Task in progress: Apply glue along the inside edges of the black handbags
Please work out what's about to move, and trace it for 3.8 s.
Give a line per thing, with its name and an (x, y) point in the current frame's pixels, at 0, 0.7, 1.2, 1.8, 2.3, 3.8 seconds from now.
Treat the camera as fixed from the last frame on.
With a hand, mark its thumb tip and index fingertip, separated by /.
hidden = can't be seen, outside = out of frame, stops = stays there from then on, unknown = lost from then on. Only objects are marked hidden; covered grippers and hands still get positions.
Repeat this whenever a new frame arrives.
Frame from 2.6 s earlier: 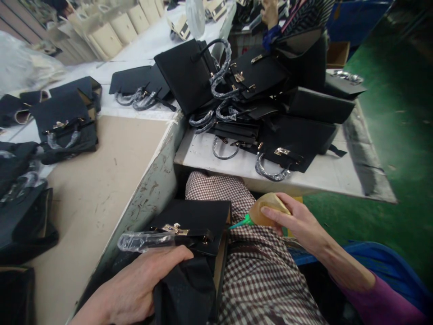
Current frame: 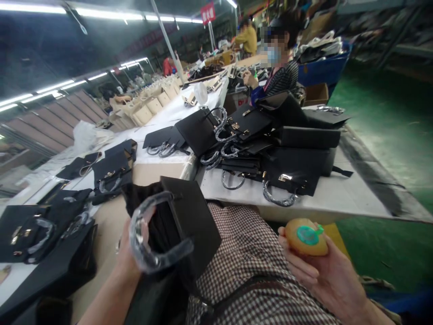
glue squeeze bottle with green nozzle: (305, 237) (297, 262) (270, 252) (271, 237) (270, 234) (296, 225)
black handbag with wrapped handles: (177, 230) (183, 252) (197, 267) (208, 238) (212, 233) (218, 229)
left hand: (158, 207)/(158, 204) (151, 241)/(160, 230) (176, 256)/(177, 244) (187, 292)/(206, 232) (193, 265)/(230, 232) (224, 225)/(236, 228)
right hand: (309, 225)/(284, 230) (304, 235)/(272, 252) (269, 232)/(252, 241) (275, 220)/(256, 225) (272, 216)/(252, 223) (299, 204)/(276, 207)

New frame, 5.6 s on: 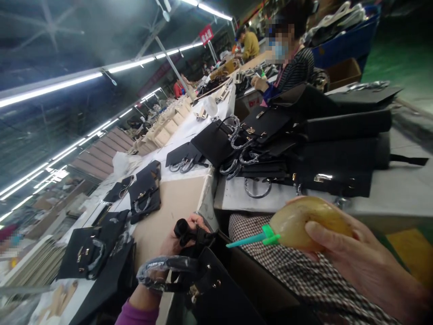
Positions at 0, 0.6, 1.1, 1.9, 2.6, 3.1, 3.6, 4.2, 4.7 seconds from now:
glue squeeze bottle with green nozzle: (308, 225) (288, 243) (287, 250) (305, 248) (284, 257) (291, 265) (297, 262) (296, 223) (286, 226)
black handbag with wrapped handles: (220, 287) (220, 281) (220, 281) (220, 281) (217, 282) (218, 280) (221, 278) (236, 281) (236, 283)
left hand: (197, 241)/(200, 228) (201, 235)/(203, 226) (202, 236)/(204, 229) (203, 237)/(204, 229) (204, 241)/(206, 229) (206, 240)/(209, 227) (215, 235)/(218, 224) (229, 228)/(230, 221) (232, 228)/(234, 222)
right hand: (306, 225)/(295, 207) (279, 257)/(283, 219) (279, 265)/(283, 225) (293, 258)/(301, 223) (279, 269)/(282, 229) (302, 270)/(292, 234) (314, 260)/(285, 233) (289, 229)/(289, 204) (285, 234)/(273, 210)

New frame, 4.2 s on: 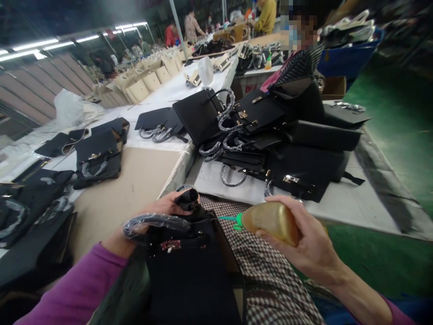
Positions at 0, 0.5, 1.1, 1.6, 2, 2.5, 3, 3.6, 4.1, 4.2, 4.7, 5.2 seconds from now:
glue squeeze bottle with green nozzle: (270, 222) (257, 222) (262, 228) (264, 240) (269, 257) (271, 261) (288, 244) (272, 237) (264, 235) (264, 241) (267, 240) (273, 246)
black handbag with wrapped handles: (191, 269) (191, 270) (191, 272) (192, 271) (191, 271) (191, 272) (191, 259) (193, 260) (189, 267) (189, 267) (189, 274) (187, 289)
left hand: (196, 213)/(199, 206) (199, 214)/(203, 207) (199, 216)/(202, 207) (200, 214)/(203, 207) (199, 216)/(203, 208) (197, 216)/(201, 209) (177, 202)/(185, 206) (180, 260)/(199, 248) (179, 269)/(199, 254) (179, 271)/(199, 255) (179, 285)/(199, 280) (175, 309)/(192, 313)
right hand: (261, 227)/(268, 201) (253, 229)/(250, 204) (254, 237)/(254, 209) (259, 248)/(255, 222) (263, 269)/(256, 241) (263, 276)/(257, 245) (284, 242)/(280, 228) (266, 239)/(270, 222) (255, 240)/(256, 221) (256, 246)/(257, 226) (258, 246)/(261, 225) (266, 247)/(269, 231)

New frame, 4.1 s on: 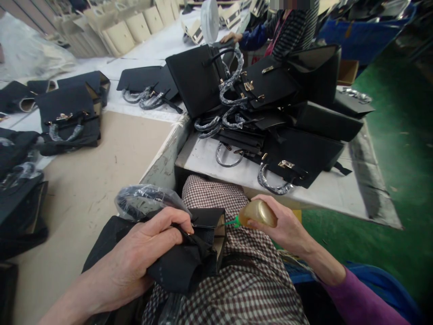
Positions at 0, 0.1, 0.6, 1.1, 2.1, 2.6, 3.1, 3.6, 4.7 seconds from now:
glue squeeze bottle with green nozzle: (257, 215) (257, 220) (259, 219) (266, 225) (258, 225) (257, 226) (259, 227) (262, 251) (261, 227)
black handbag with wrapped handles: (181, 244) (181, 244) (182, 247) (178, 255) hidden hidden (178, 255) (178, 258) (178, 250)
left hand: (170, 246)/(192, 232) (170, 247)/(192, 233) (170, 261)/(191, 257) (165, 281)/(181, 284) unknown
right hand: (248, 219)/(251, 201) (248, 225)/(251, 206) (250, 224)/(255, 205) (259, 226)/(262, 211) (250, 226)/(254, 211) (251, 223)/(253, 214) (252, 222)/(254, 218) (254, 245)/(249, 240) (253, 222)/(256, 216)

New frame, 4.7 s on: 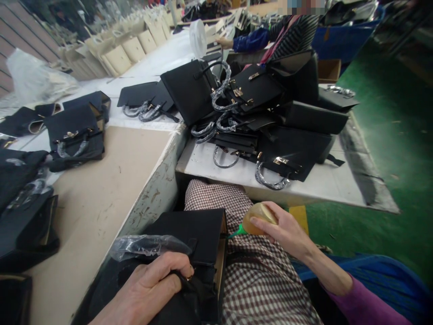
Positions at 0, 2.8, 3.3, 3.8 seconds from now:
black handbag with wrapped handles: (184, 255) (72, 149) stops
black handbag with wrapped handles: (137, 97) (128, 91) (76, 34) (200, 188)
left hand: (172, 284)/(186, 292) (114, 84)/(119, 90) outside (85, 183)/(141, 179)

